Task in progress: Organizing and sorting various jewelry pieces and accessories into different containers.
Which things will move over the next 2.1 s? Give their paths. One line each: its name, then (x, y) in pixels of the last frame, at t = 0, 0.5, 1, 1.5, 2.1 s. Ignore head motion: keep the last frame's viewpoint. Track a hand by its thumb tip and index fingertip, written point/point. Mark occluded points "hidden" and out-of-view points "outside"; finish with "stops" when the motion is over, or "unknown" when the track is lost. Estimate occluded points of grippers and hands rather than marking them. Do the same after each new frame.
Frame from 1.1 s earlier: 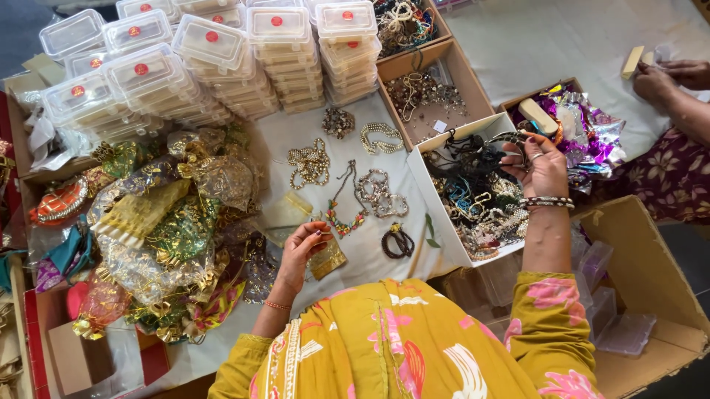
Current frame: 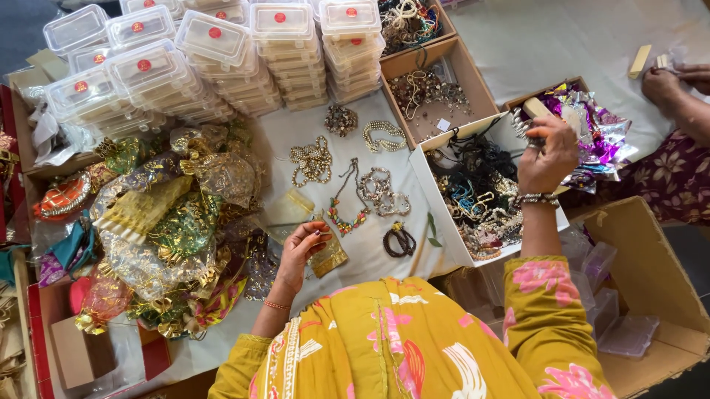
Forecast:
small gold mesh pouch: (327, 256) (327, 253) (328, 255) (327, 257) (309, 244)
dark cord jewelry with silver beads: (524, 129) (495, 161) hidden hidden hidden
pale pink bead strand: hidden hidden hidden (481, 176) (369, 240)
left hand: (314, 233)/(323, 226) (313, 232)/(321, 226) (317, 232)/(325, 225) (317, 231)/(325, 224) (346, 225)/(370, 231)
right hand: (537, 133)/(532, 136) (505, 171)/(508, 164) (478, 235)/(485, 226) (519, 167)/(514, 166) (394, 217)/(387, 210)

